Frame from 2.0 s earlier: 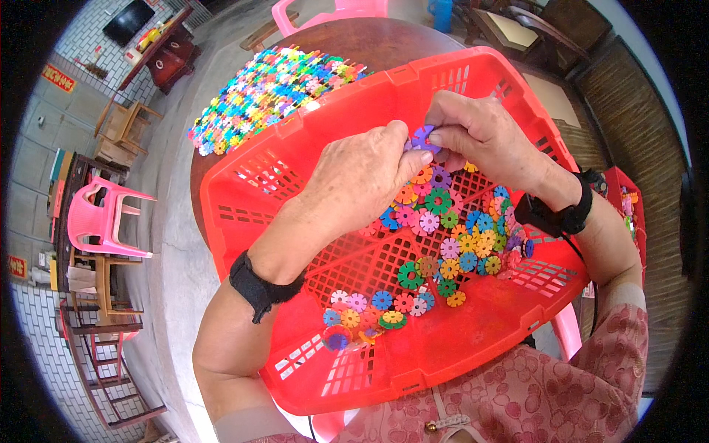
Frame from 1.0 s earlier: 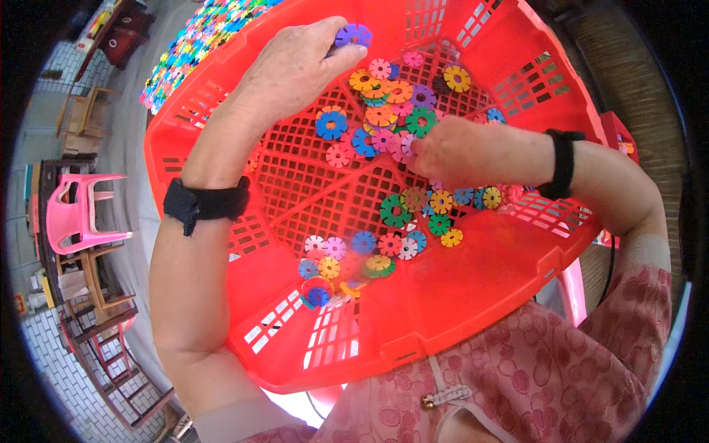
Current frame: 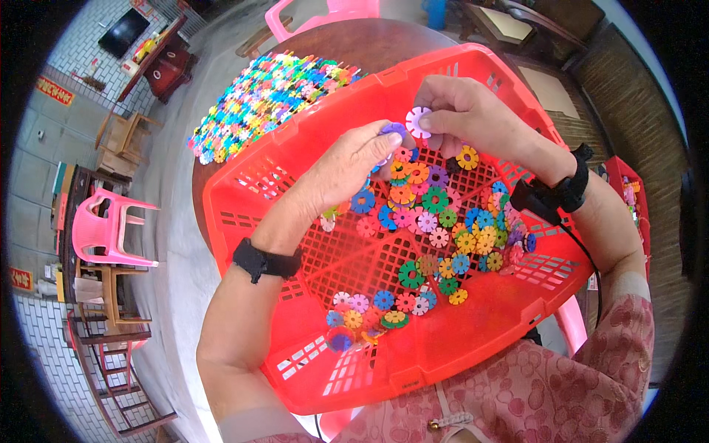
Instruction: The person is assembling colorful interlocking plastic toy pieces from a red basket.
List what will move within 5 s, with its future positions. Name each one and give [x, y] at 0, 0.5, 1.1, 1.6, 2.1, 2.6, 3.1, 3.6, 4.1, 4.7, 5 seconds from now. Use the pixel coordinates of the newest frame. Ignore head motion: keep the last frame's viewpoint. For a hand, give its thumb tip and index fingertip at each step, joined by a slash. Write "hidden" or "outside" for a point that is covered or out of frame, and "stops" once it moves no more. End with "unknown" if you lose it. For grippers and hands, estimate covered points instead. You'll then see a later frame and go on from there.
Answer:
chain of interlocked colorful discs with a purple disc: [392, 134] [394, 159] [396, 139] [399, 151] [408, 155] [396, 146] [367, 145] [366, 128] [373, 141] [389, 152] [392, 153]
lavender flower-shaped disc: [419, 122] [421, 126] [423, 132] [421, 141] [424, 148] [411, 144] [385, 135] [382, 119] [383, 130] [401, 148] [403, 150]
light green flower-shaped disc: [448, 218] [448, 218] [448, 218] [448, 218] [448, 218] [448, 218] [438, 196] [427, 174] [426, 123] [425, 139] [423, 142]
left hand: [401, 129]/[411, 146] [404, 132]/[404, 131] [411, 145]/[403, 139] [417, 161]/[404, 149] [424, 167]/[402, 152] [414, 158]/[397, 150] [387, 148]/[362, 138] [388, 135]/[380, 127] [403, 150]/[397, 145] [422, 160]/[396, 145] [416, 166]/[393, 145]
right hand: [420, 115]/[422, 117] [423, 121]/[425, 120] [427, 129]/[428, 121] [427, 139]/[433, 129] [429, 139]/[435, 133] [413, 135]/[414, 137] [455, 206]/[441, 194] [431, 169]/[429, 159] [428, 113]/[428, 114] [432, 138]/[437, 123] [433, 140]/[436, 125]

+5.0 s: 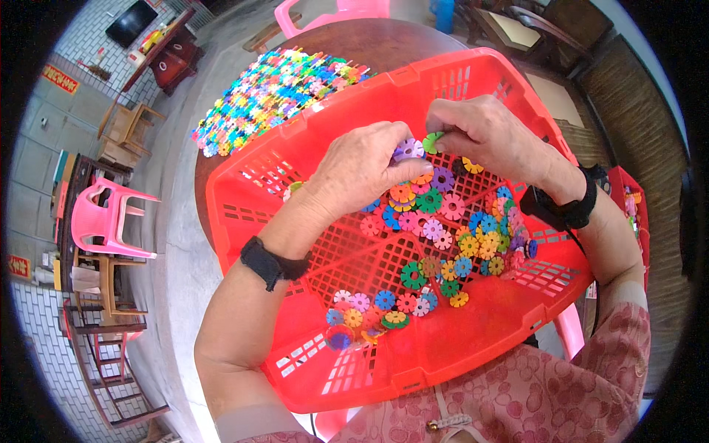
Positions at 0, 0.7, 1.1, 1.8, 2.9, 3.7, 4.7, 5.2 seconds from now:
chain of interlocked colorful discs with a purple disc: [400, 152] [408, 160] [417, 159] [401, 148] [405, 155] [384, 145] [374, 126] [378, 132]
lavender flower-shaped disc: [411, 150] [414, 157] [420, 157] [409, 144] [412, 150] [394, 143] [385, 122] [390, 129]
light green flower-shaped disc: [433, 142] [428, 152] [428, 150] [426, 137] [433, 144] [442, 159] stops
pale pink-lilac flower-shaped disc: [433, 229] [433, 229] [433, 229] [433, 229] [433, 229] [433, 229] [437, 165] [435, 157]
left hand: [424, 166]/[401, 144] [426, 169]/[401, 153] [422, 167]/[399, 153] [427, 159]/[396, 142] [429, 169]/[405, 144] [404, 156]/[379, 139] [400, 139]/[379, 123] [404, 146]/[384, 126]
right hand: [442, 141]/[445, 126] [438, 150]/[440, 137] [438, 155]/[438, 143] [437, 141]/[436, 130] [443, 147]/[447, 137] [438, 229]/[422, 219] [443, 151]/[437, 139] [442, 238]/[435, 233]

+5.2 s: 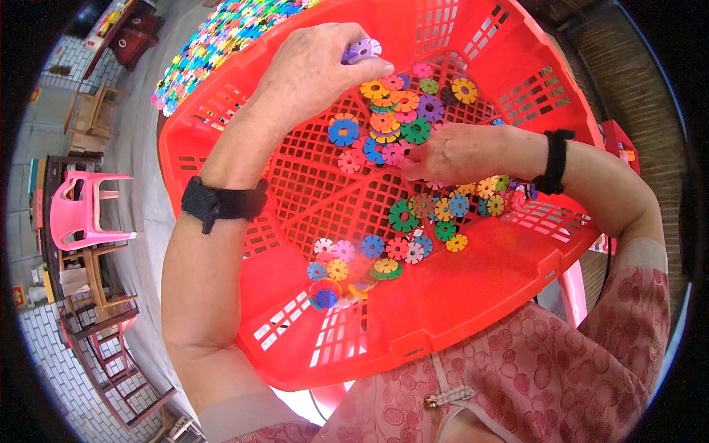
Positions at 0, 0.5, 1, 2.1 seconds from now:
chain of interlocked colorful discs with a purple disc: [353, 53] [356, 54] [366, 64] [379, 76]
lavender flower-shaped disc: [368, 49] [368, 51] [381, 59] [390, 72]
pale pink-lilac flower-shaped disc: [425, 72] [422, 59] [417, 44] [417, 48]
left hand: [385, 66]/[359, 47] [384, 68]/[359, 51] [400, 78]/[384, 60] [400, 87]/[380, 62]
right hand: [433, 174]/[425, 169] [436, 165]/[423, 155] [430, 38]/[420, 38] [424, 56]/[424, 42]

